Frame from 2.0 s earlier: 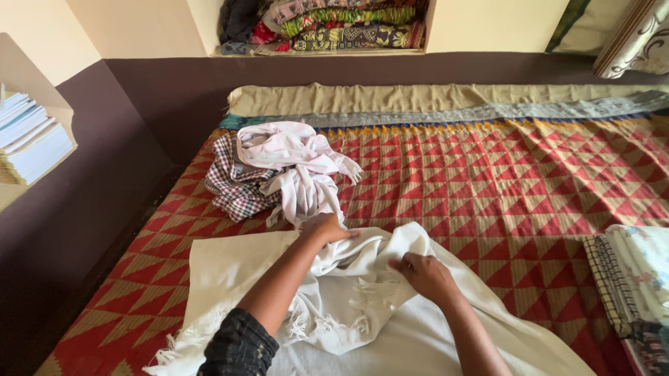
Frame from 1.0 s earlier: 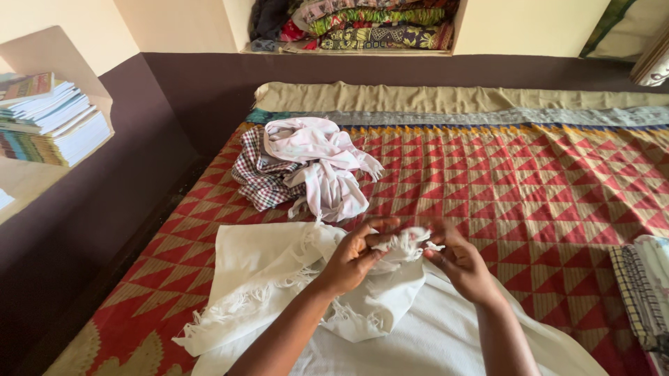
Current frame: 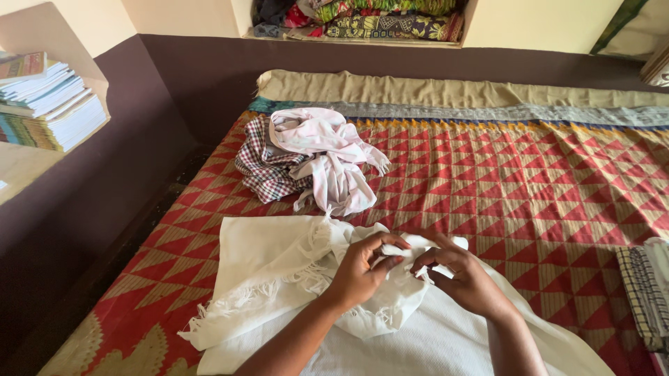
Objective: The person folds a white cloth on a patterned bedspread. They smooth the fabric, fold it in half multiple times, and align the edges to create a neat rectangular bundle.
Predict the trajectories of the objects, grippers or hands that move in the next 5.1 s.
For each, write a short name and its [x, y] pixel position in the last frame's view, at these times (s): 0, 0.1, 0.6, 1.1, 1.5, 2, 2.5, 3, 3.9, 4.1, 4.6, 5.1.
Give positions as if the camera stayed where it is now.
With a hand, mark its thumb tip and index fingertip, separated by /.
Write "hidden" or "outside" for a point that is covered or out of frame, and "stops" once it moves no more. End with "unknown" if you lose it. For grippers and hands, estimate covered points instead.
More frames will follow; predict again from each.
white fringed cloth: [376, 311] [376, 312] [377, 313] [380, 316] [379, 317] [376, 310] [350, 298] [360, 292] [390, 273] [408, 271] [399, 295] [410, 303]
left hand: [401, 262]/[406, 249] [403, 264]/[410, 246] [404, 263]/[404, 255] [401, 278]/[411, 271] [401, 272]/[406, 275] [392, 261]/[400, 252] [302, 181]/[310, 167] [316, 141]/[316, 133] [361, 100]/[357, 99] [417, 76]/[412, 62] [473, 233]/[493, 232] [475, 241]/[485, 241]
right hand: [427, 276]/[418, 269] [428, 274]/[419, 267] [425, 271]/[416, 258] [415, 276]/[424, 263] [416, 275]/[417, 262] [413, 278]/[416, 239] [401, 316]/[413, 273] [431, 318]/[439, 306] [510, 310]/[516, 304] [521, 274]/[528, 272] [537, 314]/[542, 310] [555, 372]/[545, 334]

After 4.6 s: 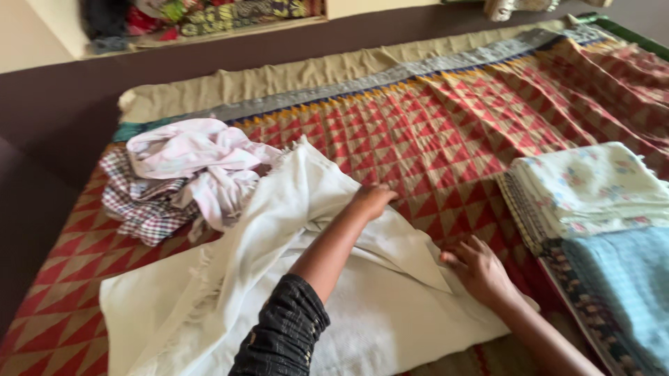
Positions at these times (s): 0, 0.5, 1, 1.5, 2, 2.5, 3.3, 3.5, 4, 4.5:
white fringed cloth: [329, 287] [339, 292] [340, 290] [341, 290] [343, 292] [348, 293] [332, 291] [319, 279] [310, 287] [289, 276]
left hand: [382, 202]/[398, 196] [384, 210]/[393, 206] [384, 218]/[389, 210] [386, 219]/[393, 211] [390, 220]/[394, 217] [394, 208]/[402, 203] [407, 217]/[411, 194] [416, 291]/[411, 252] [332, 372]/[350, 331] outside/[241, 375]
right hand: [444, 261]/[449, 254] [469, 307]/[454, 276] [510, 317]/[472, 275] [497, 308]/[487, 284] [525, 319]/[516, 311] [562, 335]/[560, 336] [549, 288]/[560, 292] [551, 278]/[553, 267] [546, 239]/[543, 220] [525, 194]/[516, 184]

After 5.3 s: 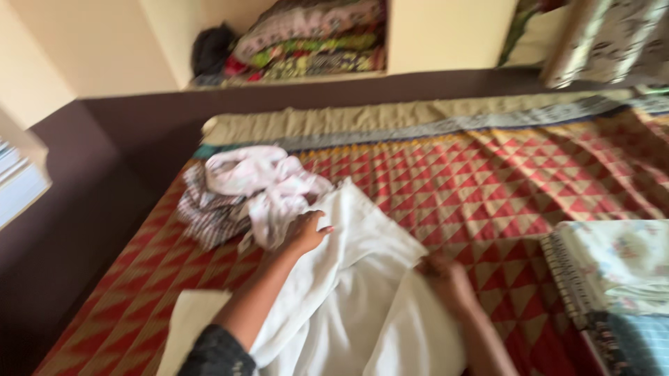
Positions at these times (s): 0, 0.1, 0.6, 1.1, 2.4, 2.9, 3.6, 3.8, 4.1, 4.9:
white fringed cloth: [340, 298] [353, 289] [356, 296] [338, 325] [327, 307] [326, 306] stops
left hand: [333, 229]/[322, 216] [337, 215]/[321, 201] [362, 217]/[348, 198] [411, 322]/[408, 281] [397, 259]/[399, 260] [395, 254]/[396, 258] [392, 254]/[395, 254] [393, 259]/[396, 256] [393, 260]/[395, 253] [394, 272]/[397, 248]
right hand: [427, 272]/[424, 263] [416, 270]/[417, 263] [416, 269]/[418, 263] [424, 272]/[417, 265] [412, 267]/[415, 257] [400, 268]/[406, 260] [398, 271]/[403, 264] [400, 272]/[404, 264] [402, 273]/[407, 268] [405, 272]/[411, 263]

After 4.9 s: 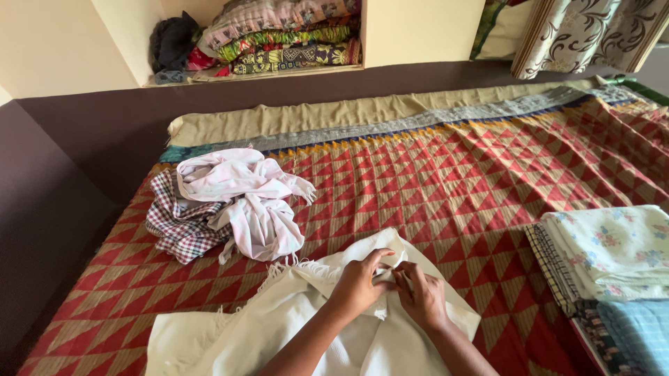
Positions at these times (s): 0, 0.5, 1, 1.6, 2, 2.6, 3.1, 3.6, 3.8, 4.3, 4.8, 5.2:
white fringed cloth: [314, 315] [338, 315] [351, 312] [340, 327] [327, 356] [324, 360] [336, 342] [328, 328] [326, 328] [326, 252] [345, 326] [268, 223]
left hand: [387, 277]/[389, 252] [254, 188]/[265, 182] [228, 156]/[223, 153] [388, 208]/[383, 198] [390, 251]/[397, 239] [378, 278]/[367, 242] [327, 299]/[320, 279] outside/[340, 366] outside [170, 282]/[174, 274] [115, 330]/[116, 281] [139, 251]/[155, 233]
right hand: [397, 275]/[403, 265] [540, 325]/[531, 287] outside/[585, 350] [449, 285]/[448, 272] [401, 255]/[404, 244] [409, 248]/[407, 231] [461, 193]/[456, 184] [480, 141]/[480, 143] [480, 131]/[481, 135] [511, 124]/[512, 118] [472, 150]/[470, 150] [496, 162]/[488, 159]

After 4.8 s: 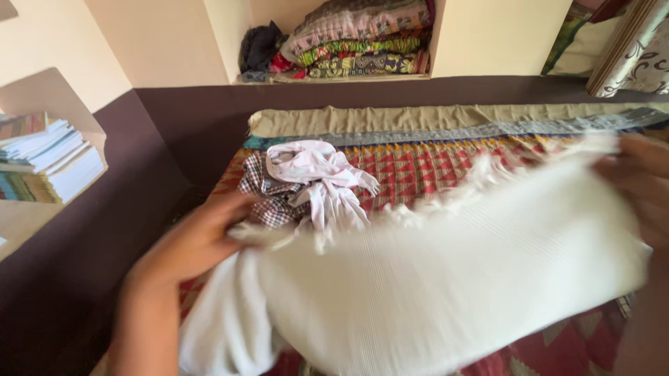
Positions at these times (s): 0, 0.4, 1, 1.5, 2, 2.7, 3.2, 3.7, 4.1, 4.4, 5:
white fringed cloth: [413, 277] [355, 187] [365, 292] [361, 288] [358, 285] [363, 283] [367, 290] [366, 292] [371, 290] [367, 290] [365, 288]
left hand: [246, 242]/[251, 207] [263, 190]/[276, 178] [341, 358]/[340, 331] [456, 291]/[444, 263] [441, 274]/[423, 245] [469, 314]/[459, 277] [479, 356]/[483, 326] [465, 368]/[479, 350] [472, 368]/[470, 368] [469, 372]/[469, 369] [450, 359]/[440, 339]
right hand: [543, 148]/[542, 148] [566, 161]/[558, 158] [509, 355]/[500, 347] [466, 237]/[467, 224] [440, 257]/[421, 233] [458, 237]/[460, 209] [476, 260]/[478, 259] [463, 263]/[475, 263] [471, 282]/[480, 273] [486, 313]/[501, 297] [473, 316]/[495, 308]

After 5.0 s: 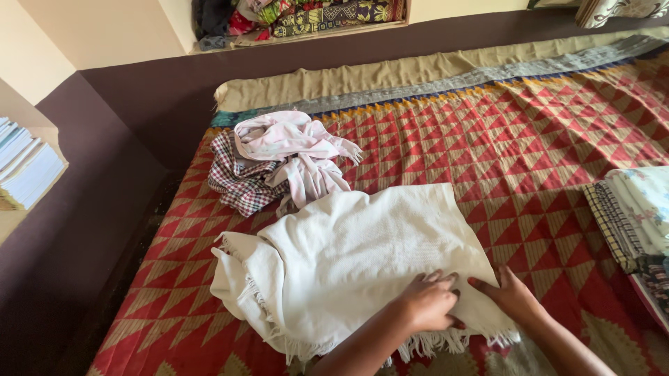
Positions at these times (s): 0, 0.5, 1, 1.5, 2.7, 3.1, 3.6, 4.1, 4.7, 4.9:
white fringed cloth: [361, 266] [445, 280] [432, 279] [414, 282] [409, 276] [409, 275] [410, 275] [408, 275] stops
left hand: [452, 328]/[441, 308] [438, 366]/[443, 317] [303, 253]/[313, 238] [258, 288]/[265, 271] [275, 268]/[273, 260] [294, 268]/[299, 251] [291, 267]/[285, 253] [289, 268]/[289, 252] [287, 265]/[286, 258] [288, 265]/[285, 256]
right hand: [473, 281]/[494, 270] [532, 283]/[547, 261] [377, 294]/[375, 263] [310, 278]/[306, 254] [314, 245]/[316, 240] [314, 247]/[310, 247] [315, 258]/[304, 253] [318, 266]/[303, 254] [300, 274]/[287, 256] [299, 268]/[291, 254]

